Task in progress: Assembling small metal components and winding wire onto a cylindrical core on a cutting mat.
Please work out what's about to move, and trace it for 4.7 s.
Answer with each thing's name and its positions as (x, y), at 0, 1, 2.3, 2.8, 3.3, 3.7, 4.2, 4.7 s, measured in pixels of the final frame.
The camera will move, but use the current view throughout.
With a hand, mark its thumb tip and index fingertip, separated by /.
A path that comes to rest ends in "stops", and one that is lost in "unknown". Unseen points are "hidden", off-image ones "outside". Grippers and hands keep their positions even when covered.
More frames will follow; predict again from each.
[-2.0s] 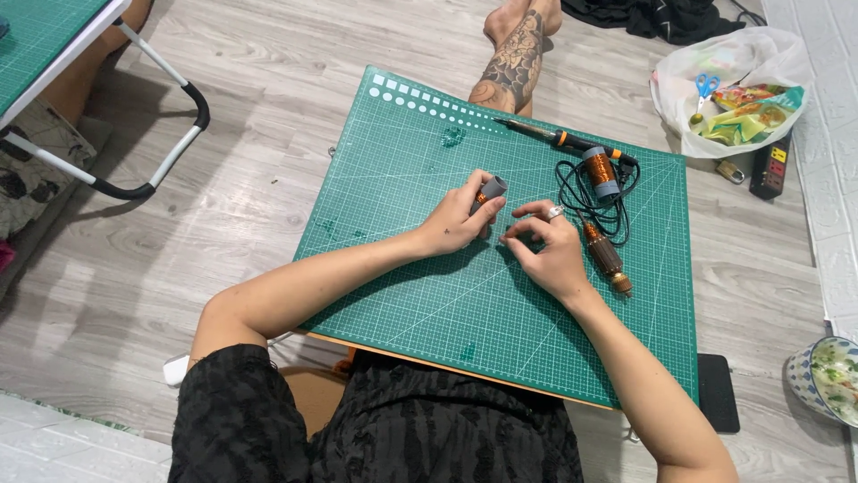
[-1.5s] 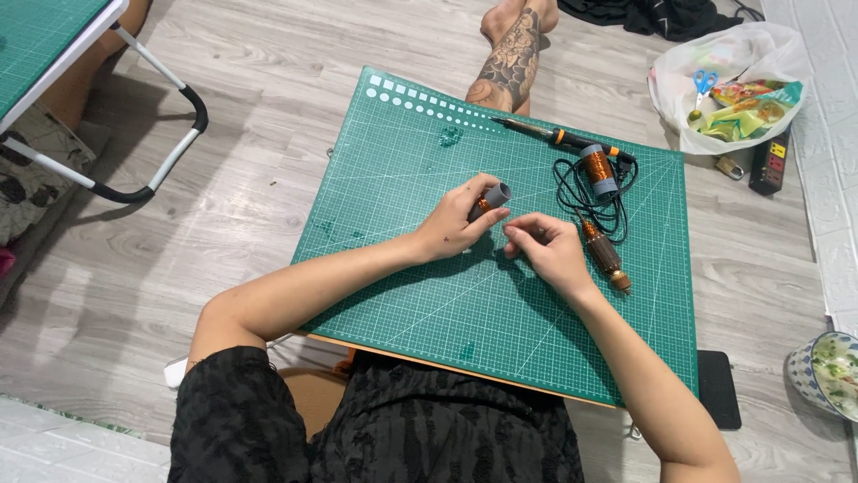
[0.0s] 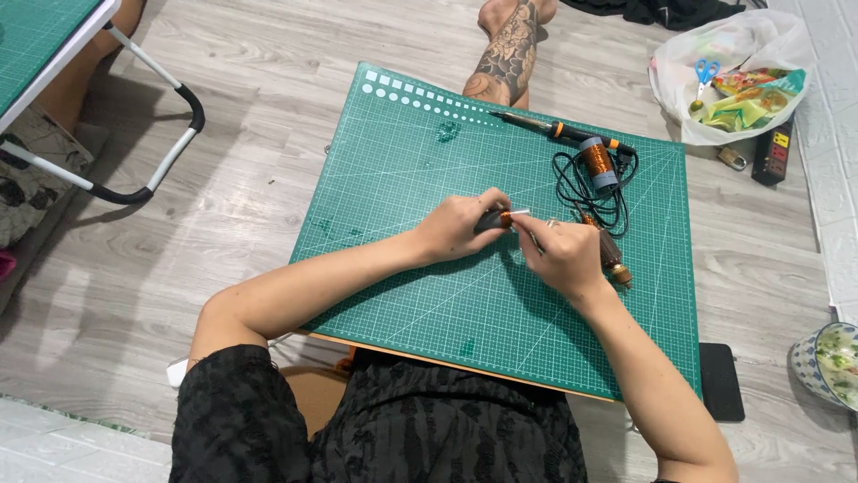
grey tube with narrow copper wire winding: (500, 219) (499, 225) (490, 203) (490, 193) (490, 199) stops
left hand: (503, 230)/(505, 205) (511, 238)/(508, 215) (497, 208)/(500, 193) (496, 193)/(495, 179) (494, 195)/(494, 188) (481, 191)/(485, 189) (497, 202)/(503, 185) (495, 201)/(496, 189)
right hand: (523, 219)/(521, 219) (518, 231)/(507, 225) (518, 223)/(499, 207) (514, 224)/(496, 214) stops

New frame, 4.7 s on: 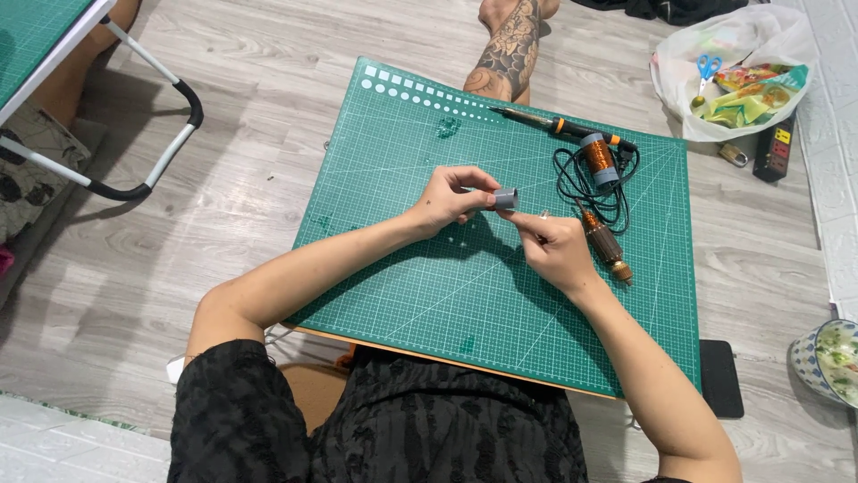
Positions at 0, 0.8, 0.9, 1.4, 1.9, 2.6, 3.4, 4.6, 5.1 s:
grey tube with narrow copper wire winding: (489, 199) (495, 236) (495, 237) (495, 224) (490, 199) (490, 193) (496, 232) (492, 202) (491, 206)
left hand: (495, 199)/(496, 187) (498, 242)/(506, 231) (499, 244)/(506, 233) (503, 229)/(508, 216) (498, 203)/(498, 191) (494, 189)/(496, 181) (504, 240)/(510, 228) (500, 202)/(502, 192) (504, 213)/(503, 195)
right hand: (524, 219)/(501, 214) (520, 219)/(514, 217) (521, 215)/(519, 215) (515, 221)/(508, 220) (522, 217)/(502, 203) (523, 224)/(500, 210) (528, 216)/(520, 208) (522, 225)/(505, 219) (520, 227)/(502, 224)

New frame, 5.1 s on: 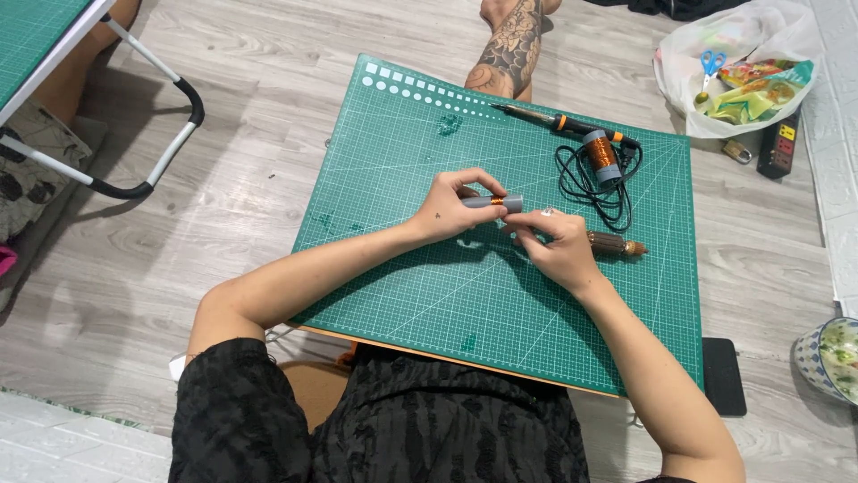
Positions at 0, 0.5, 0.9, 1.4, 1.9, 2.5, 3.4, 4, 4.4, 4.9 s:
grey tube with narrow copper wire winding: (492, 204) (491, 203) (490, 203) (492, 204) (497, 228) (496, 232) (498, 215) (497, 220) (497, 215) (496, 207)
brown-handled screwdriver wrapped with copper wire: (602, 241) (602, 241) (602, 241) (602, 241) (602, 241) (602, 241) (602, 241) (602, 241) (602, 241) (580, 225)
left hand: (505, 211)/(504, 192) (501, 206)/(501, 192) (502, 207)/(501, 188) (497, 207)/(475, 118) (504, 242)/(506, 220) (504, 241)/(506, 224) (510, 215)/(509, 205) (503, 229)/(506, 209) (503, 224)/(516, 202) (496, 210)/(500, 210)
right hand: (521, 225)/(503, 222) (521, 224)/(503, 220) (522, 226)/(508, 223) (523, 226)/(509, 223) (527, 229)/(513, 211) (522, 225)/(517, 194) (519, 225)/(528, 171) (518, 226)/(535, 167) (515, 228)/(530, 172) (509, 222)/(522, 174)

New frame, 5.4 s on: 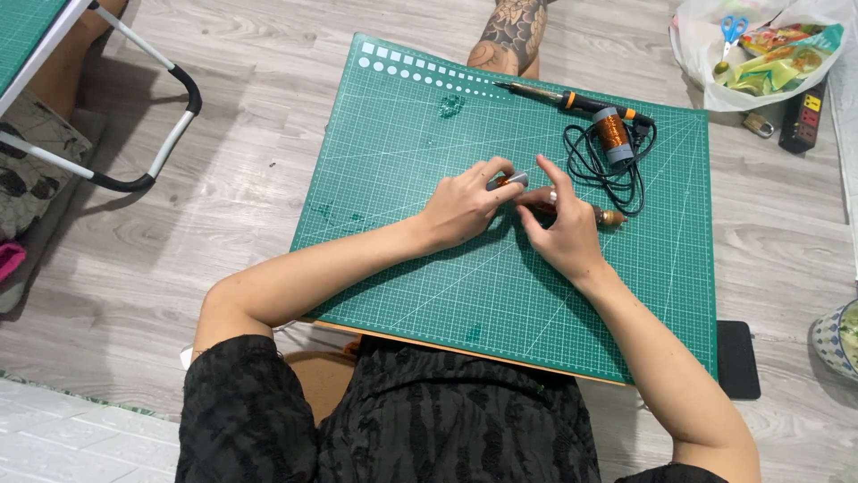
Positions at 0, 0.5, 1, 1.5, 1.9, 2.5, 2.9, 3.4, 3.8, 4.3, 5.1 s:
grey tube with narrow copper wire winding: (503, 185) (503, 181) (498, 174) (490, 161) (461, 133) (393, 79) (319, 49) (209, 65) (154, 97) (117, 90) (505, 168)
brown-handled screwdriver wrapped with copper wire: (582, 212) (577, 211) (559, 205) (568, 193) (562, 202) (594, 192) (655, 185) (680, 178) (739, 172) (805, 170) (649, 218)
left hand: (500, 188)/(510, 193) (505, 188)/(508, 192) (506, 181)/(508, 183) (498, 167)/(501, 168) (468, 131)/(472, 129) (400, 73)/(401, 71) (321, 39)/(319, 37) (206, 53)/(200, 49) (145, 87)/(141, 86) (126, 88)/(124, 91) (508, 174)/(509, 174)
right hand: (523, 208)/(538, 155) (525, 209)/(536, 156) (531, 204)/(537, 156) (540, 195)/(559, 147) (529, 200)/(554, 148) (567, 192)/(601, 130) (623, 191)/(670, 104) (648, 182)/(693, 100) (711, 173)/(747, 104) (781, 164)/(826, 115) (627, 225)/(616, 158)

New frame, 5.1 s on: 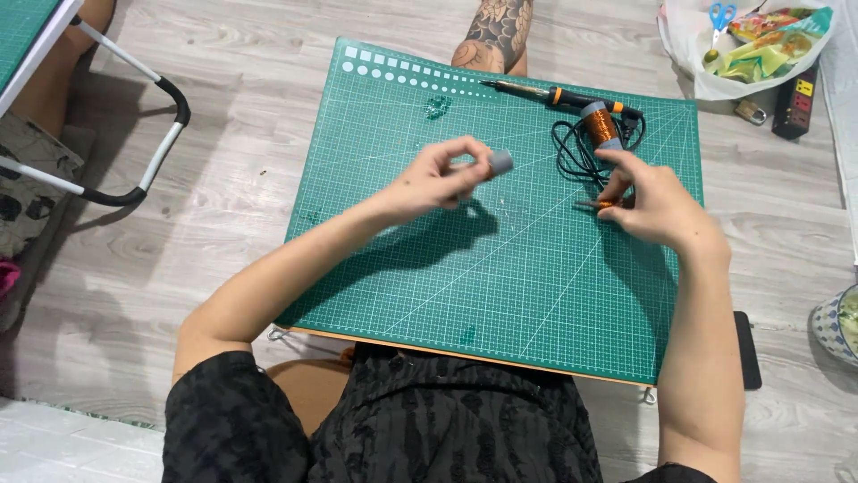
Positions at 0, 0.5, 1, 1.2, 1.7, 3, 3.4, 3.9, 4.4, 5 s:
grey tube with narrow copper wire winding: (484, 168) (483, 165) (481, 177) (477, 171) (476, 168) (486, 205) (479, 186) (479, 178) (474, 170) (495, 221)
brown-handled screwdriver wrapped with copper wire: (627, 211) (594, 218) (600, 224) stops
left hand: (487, 174)/(488, 173) (488, 162)/(487, 167) (488, 173)/(486, 177) (484, 169)/(484, 171) (483, 166)/(485, 162) (500, 211)/(506, 197) (489, 195)/(488, 169) (492, 188)/(491, 157) (487, 177)/(488, 152) (504, 232)/(508, 209)
right hand: (609, 218)/(595, 152) (576, 232)/(566, 159) (527, 190)/(515, 188) (498, 216)/(498, 205) (517, 204)/(497, 193) (509, 204)/(508, 205) (514, 206)/(493, 194) (524, 203)/(495, 188) (530, 200)/(496, 193) (530, 201)/(518, 193)

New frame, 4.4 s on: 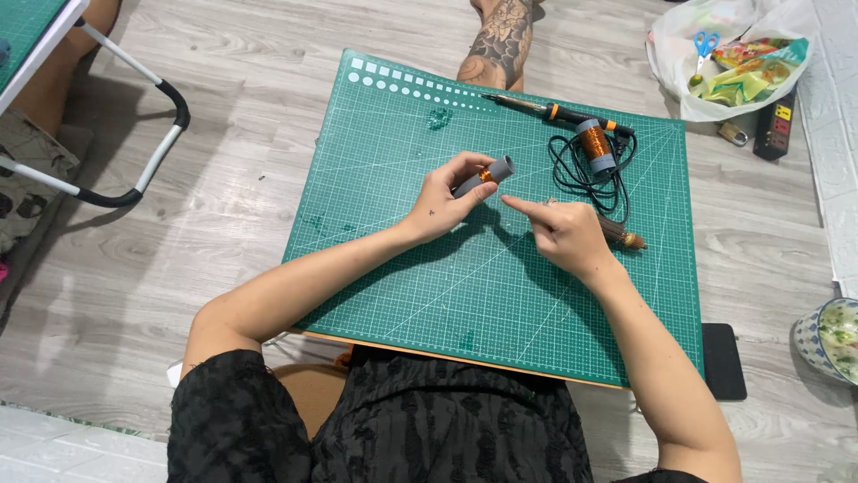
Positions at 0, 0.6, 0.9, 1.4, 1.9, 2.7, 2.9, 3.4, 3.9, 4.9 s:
grey tube with narrow copper wire winding: (483, 177) (502, 227) (501, 220) (493, 190) (490, 185) (505, 229) (502, 225) (498, 202) (490, 185) (505, 236)
left hand: (495, 184)/(496, 160) (511, 237)/(515, 216) (509, 230)/(515, 203) (503, 193)/(506, 173) (500, 186)/(504, 163) (509, 238)/(515, 217) (505, 232)/(507, 215) (502, 209)/(508, 188) (498, 188)/(505, 167) (509, 241)/(524, 223)
right hand: (536, 208)/(503, 200) (535, 209)/(524, 200) (524, 211)/(523, 213) (524, 206)/(518, 208) (517, 215)/(508, 213) (531, 213)/(525, 209) (527, 215)/(521, 211) (523, 212)/(517, 210) (529, 210)/(507, 198) (531, 203)/(516, 189)

